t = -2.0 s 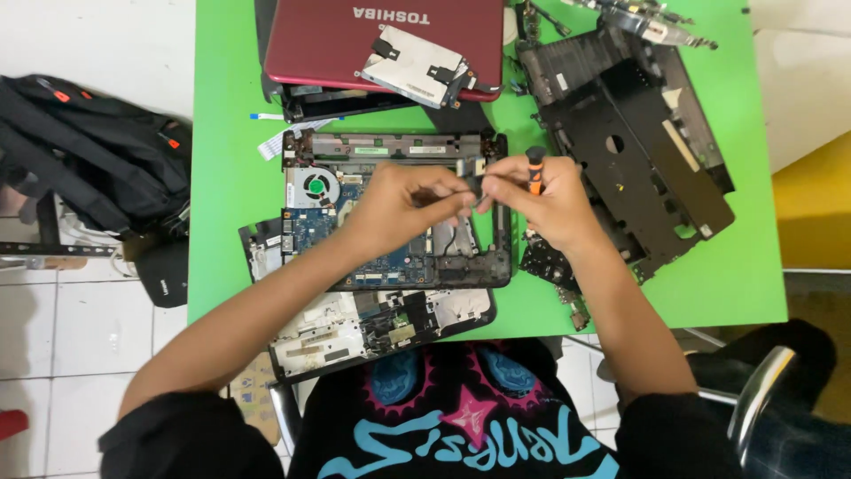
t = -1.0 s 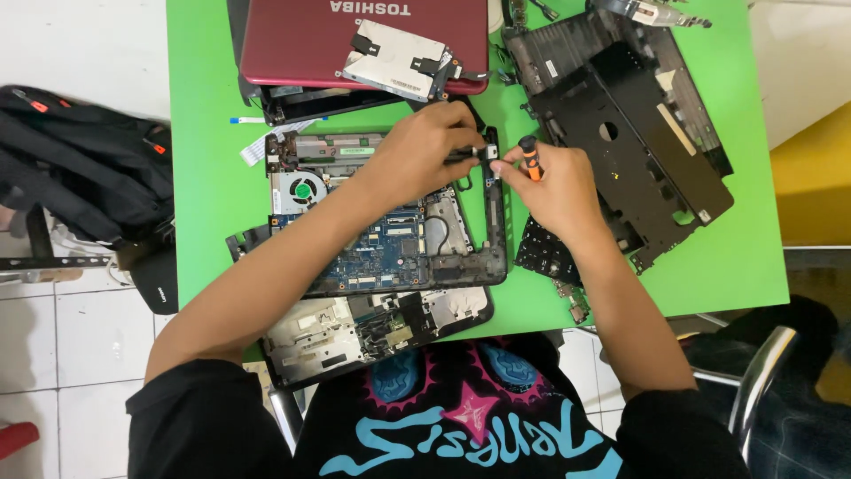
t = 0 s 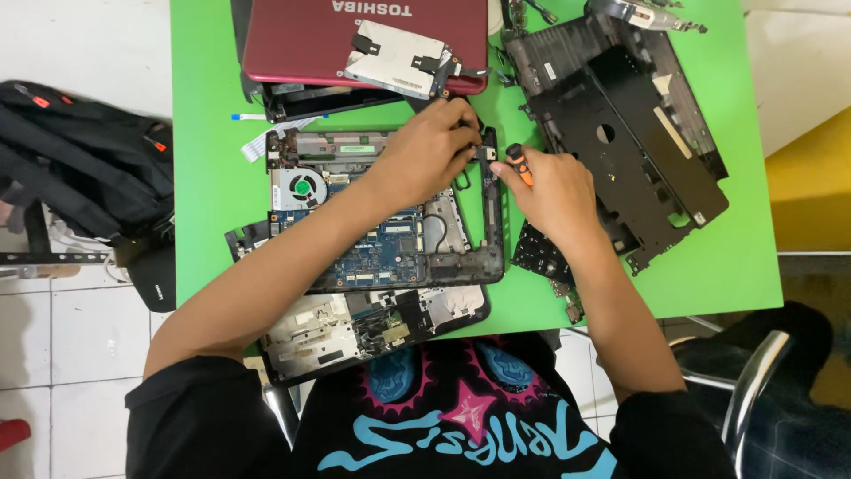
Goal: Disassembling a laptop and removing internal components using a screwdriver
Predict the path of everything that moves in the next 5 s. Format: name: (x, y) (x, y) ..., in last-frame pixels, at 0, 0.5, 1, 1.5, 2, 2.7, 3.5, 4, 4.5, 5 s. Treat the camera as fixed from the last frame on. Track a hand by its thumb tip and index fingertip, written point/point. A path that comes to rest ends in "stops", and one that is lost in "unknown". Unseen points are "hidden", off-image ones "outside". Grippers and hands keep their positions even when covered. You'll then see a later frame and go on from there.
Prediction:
left hand: (471, 155)/(472, 149) (477, 166)/(475, 149) (476, 164)/(483, 149) (486, 171)/(484, 149) (483, 185)/(483, 150) (483, 163)/(484, 143) (484, 157)/(481, 141) (486, 155)/(485, 140) (482, 158)/(485, 141) (481, 165)/(482, 141)
right hand: (501, 168)/(517, 171) (488, 189)/(506, 182) (495, 189)/(506, 168) (508, 180)/(503, 173) (504, 178)/(504, 170) (497, 176)/(502, 175) (500, 173)/(502, 177) (497, 165)/(513, 185) (506, 151)/(523, 185) (504, 152)/(527, 191)

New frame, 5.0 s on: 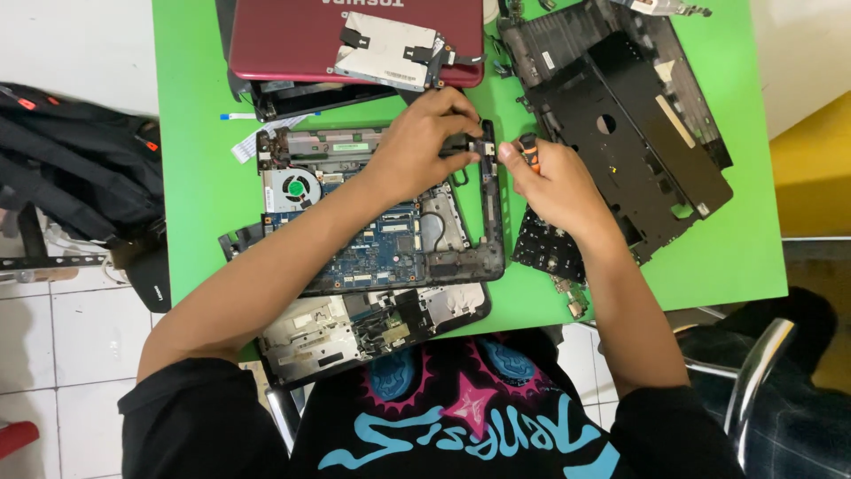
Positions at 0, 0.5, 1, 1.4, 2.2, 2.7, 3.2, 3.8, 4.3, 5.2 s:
left hand: (480, 159)/(480, 135) (481, 155)/(480, 137) (478, 154)/(479, 141) (484, 168)/(476, 144) (471, 151)/(477, 137) (471, 148)/(472, 139) (478, 155)/(470, 140) (477, 154)/(472, 145) (477, 156)/(471, 144) (464, 139)/(467, 134)
right hand: (503, 146)/(527, 185) (503, 150)/(526, 185) (500, 149)/(525, 187) (497, 168)/(501, 171) (492, 176)/(500, 171) (491, 176)/(502, 171) (493, 177)/(503, 170) (492, 173)/(503, 169) (492, 174)/(501, 154) (494, 192)/(501, 158)

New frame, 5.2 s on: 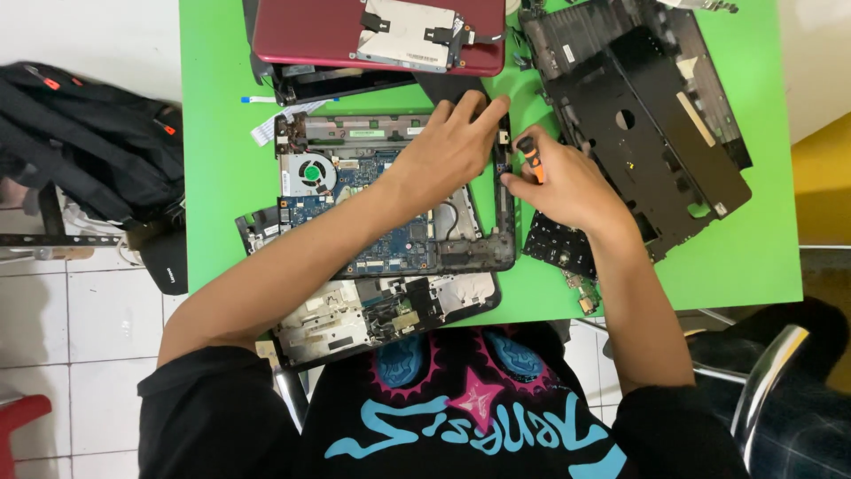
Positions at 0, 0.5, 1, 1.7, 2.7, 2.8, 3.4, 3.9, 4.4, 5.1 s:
orange and black screwdriver: (533, 160) (536, 157) (535, 158) (541, 156) (571, 150) (562, 152) (552, 153) (549, 151) stops
small power jack with black cable: (503, 137) (497, 138) (495, 135) (513, 145) (503, 154) (503, 157) (506, 139) (502, 138) stops
left hand: (480, 129)/(483, 125) (488, 150)/(478, 134) (488, 146)/(487, 129) (496, 157)/(493, 163) (491, 132)/(499, 141) (495, 136)/(506, 135) (495, 156)/(509, 121) (490, 151)/(497, 128) (492, 142)/(494, 127) (491, 142)/(490, 128)
right hand: (508, 184)/(516, 151) (505, 183)/(516, 153) (504, 178)/(516, 156) (509, 178)/(522, 154) (519, 151)/(522, 170) (516, 153)/(552, 181) (509, 161)/(512, 163) stops

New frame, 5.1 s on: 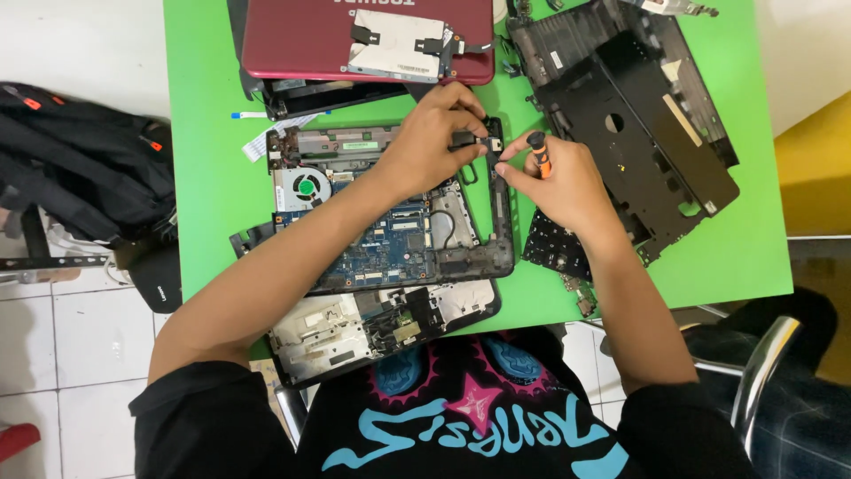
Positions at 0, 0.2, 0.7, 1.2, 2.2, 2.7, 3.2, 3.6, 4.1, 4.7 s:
orange and black screwdriver: (541, 156) (541, 156) (537, 157) (542, 152) (539, 152) (539, 153) (540, 151) (565, 143) (566, 154) (577, 162)
left hand: (486, 150)/(484, 136) (484, 150)/(484, 138) (487, 146)/(484, 137) (485, 147)/(484, 138) (486, 152)/(489, 136) (485, 152)/(489, 136) (484, 160)/(472, 151) (483, 160)/(492, 130) (516, 162)/(527, 164) (520, 191)/(533, 181)
right hand: (501, 168)/(505, 166) (500, 171)/(505, 166) (501, 168)/(506, 165) (505, 163)/(510, 164) (506, 163)/(499, 132) (507, 164)/(507, 148) (507, 165)/(506, 141) (527, 138)/(527, 151) (591, 105)/(566, 130) (601, 125)/(565, 155)

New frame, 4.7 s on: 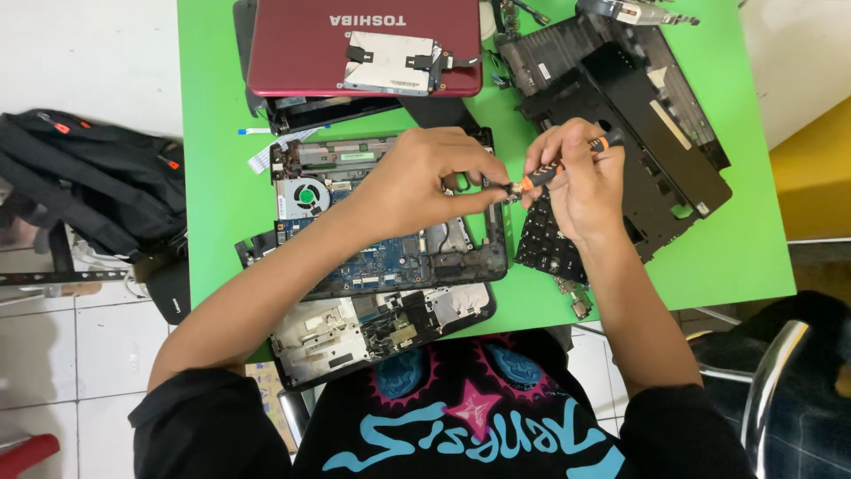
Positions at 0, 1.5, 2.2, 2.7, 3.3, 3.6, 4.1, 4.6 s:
orange and black screwdriver: (558, 165) (567, 140) (560, 145) (561, 147) (558, 135) (556, 132) (552, 134) (548, 132)
left hand: (499, 193)/(510, 183) (475, 140)/(480, 116) (469, 136)/(481, 122) (474, 145)/(483, 128) (473, 134)/(486, 125) (478, 155)/(479, 132) (477, 145)/(476, 143) (473, 151)/(473, 149)
right hand: (578, 129)/(548, 160) (569, 133)/(569, 128) (562, 138)/(566, 135) (555, 139)/(563, 134) (560, 123)/(561, 122) (558, 121)/(561, 122) (551, 124)/(554, 126) (547, 123)/(549, 124)

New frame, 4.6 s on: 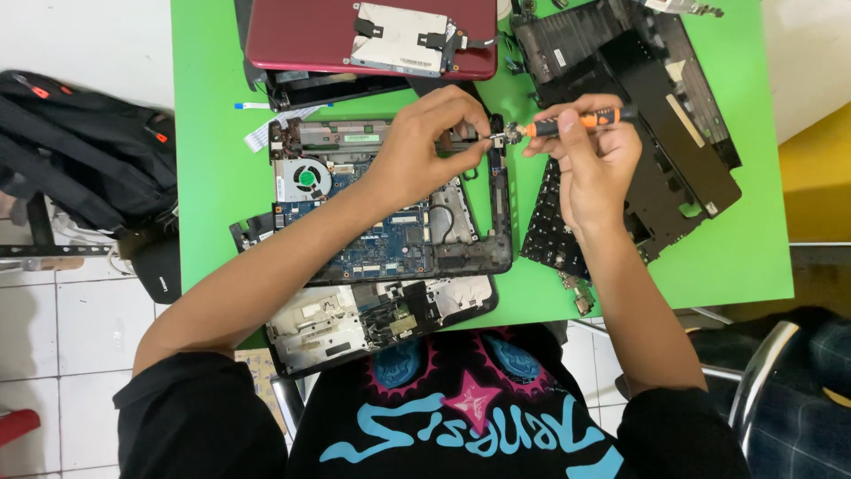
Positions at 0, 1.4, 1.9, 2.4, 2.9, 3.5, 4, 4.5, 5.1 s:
orange and black screwdriver: (565, 124) (540, 140) (537, 140) (523, 150) (558, 130) (572, 129) (571, 132) (568, 140) (570, 162)
left hand: (486, 140)/(486, 138) (471, 167)/(478, 164) (472, 166)/(476, 165) (473, 167)/(475, 165) (473, 168)/(481, 163) (493, 156)/(495, 153) (512, 154)/(520, 147) (503, 146)/(515, 142) (520, 185)/(524, 179)
right hand: (565, 113)/(566, 115) (525, 139)/(533, 133) (520, 141)/(532, 133) (496, 152)/(509, 148) (540, 125)/(547, 132) (581, 114)/(571, 117) (579, 115)/(566, 121) (578, 126)/(565, 130) (581, 150)/(568, 153)

